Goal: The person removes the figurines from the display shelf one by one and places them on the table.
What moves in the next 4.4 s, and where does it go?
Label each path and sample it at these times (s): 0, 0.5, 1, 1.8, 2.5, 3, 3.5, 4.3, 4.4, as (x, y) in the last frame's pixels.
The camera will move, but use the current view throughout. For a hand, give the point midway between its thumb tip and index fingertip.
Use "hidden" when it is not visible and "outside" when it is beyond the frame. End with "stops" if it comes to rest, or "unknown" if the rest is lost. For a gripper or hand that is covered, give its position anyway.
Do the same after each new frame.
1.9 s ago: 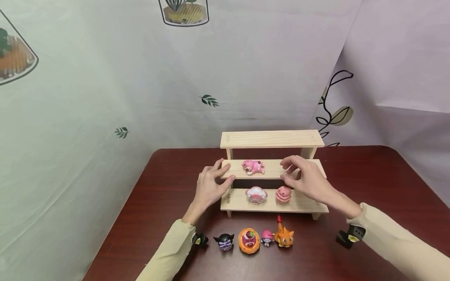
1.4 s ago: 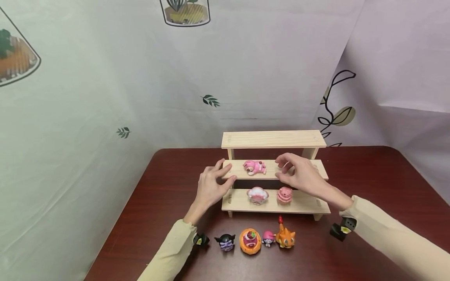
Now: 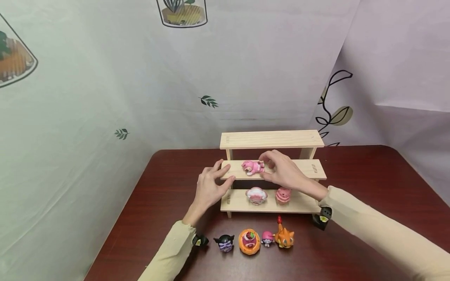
pink lying bear figurine: (252, 167) (253, 167) (253, 167) (253, 168) (258, 168) (265, 168) (272, 172) (286, 180) (288, 182)
right hand: (258, 169) (256, 170) (256, 170) (257, 170) (262, 171) (270, 171) (277, 176) (292, 185) (294, 186)

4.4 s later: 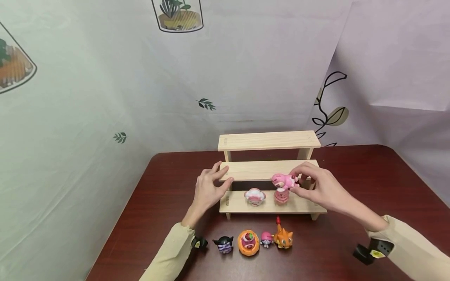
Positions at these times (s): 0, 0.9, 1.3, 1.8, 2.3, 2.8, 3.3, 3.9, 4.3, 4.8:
pink lying bear figurine: (285, 182) (302, 196) (305, 206) (308, 214) (307, 223) (305, 229) (304, 233) stops
right hand: (291, 186) (307, 201) (311, 212) (313, 221) (312, 229) (310, 235) (309, 238) (308, 238) (307, 239) (310, 235)

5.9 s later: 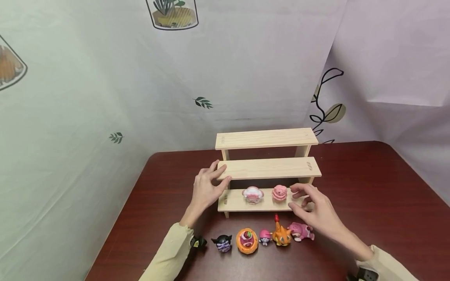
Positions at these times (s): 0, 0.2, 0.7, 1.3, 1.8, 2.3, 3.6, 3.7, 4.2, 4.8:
pink swirled cupcake figurine: (279, 193) (279, 193) (280, 193) (279, 193) (283, 193) (289, 198) (307, 207) (309, 208) (316, 212) (320, 218)
right hand: (289, 200) (286, 197) (278, 195) (276, 195) (279, 196) (286, 200) (304, 210) (306, 211) (314, 215) (320, 221)

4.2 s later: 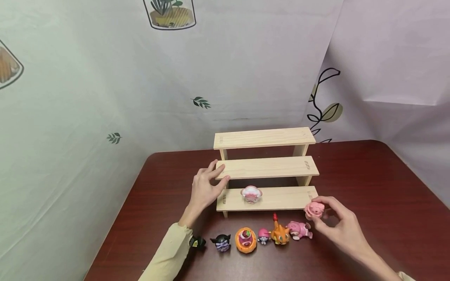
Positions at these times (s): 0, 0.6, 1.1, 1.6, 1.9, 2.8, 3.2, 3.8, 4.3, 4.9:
pink swirled cupcake figurine: (314, 210) (318, 216) (321, 222) (322, 224) (320, 224) (321, 227) (315, 230) stops
right hand: (312, 213) (318, 219) (320, 225) (321, 228) (320, 228) (319, 230) (318, 229) (319, 215) (297, 203) (279, 199)

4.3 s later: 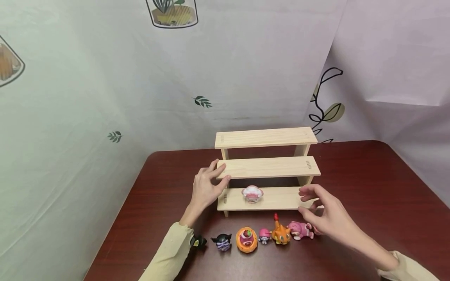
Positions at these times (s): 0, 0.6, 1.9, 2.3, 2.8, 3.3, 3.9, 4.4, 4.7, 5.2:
white and pink figurine: (252, 194) (252, 194) (252, 194) (251, 194) (252, 193) (252, 193) (255, 193) (260, 193) (264, 193) (271, 194)
right hand: (299, 203) (280, 199) (258, 194) (253, 195) (250, 196) (247, 196) (250, 195) (255, 196) (260, 196) (268, 196)

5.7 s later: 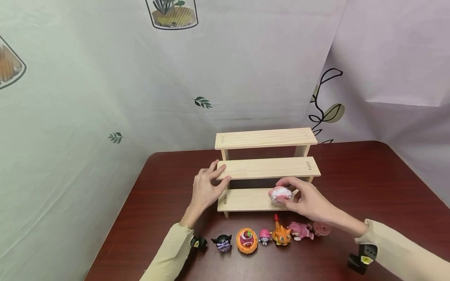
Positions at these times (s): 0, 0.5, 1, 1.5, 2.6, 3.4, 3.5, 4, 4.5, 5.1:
white and pink figurine: (281, 194) (290, 195) (300, 194) (311, 196) (331, 199) (341, 206) (341, 207) (342, 211) (342, 216) (342, 219)
right hand: (276, 197) (286, 198) (297, 198) (308, 199) (329, 201) (340, 209) (341, 210) (342, 213) (341, 217) (340, 220)

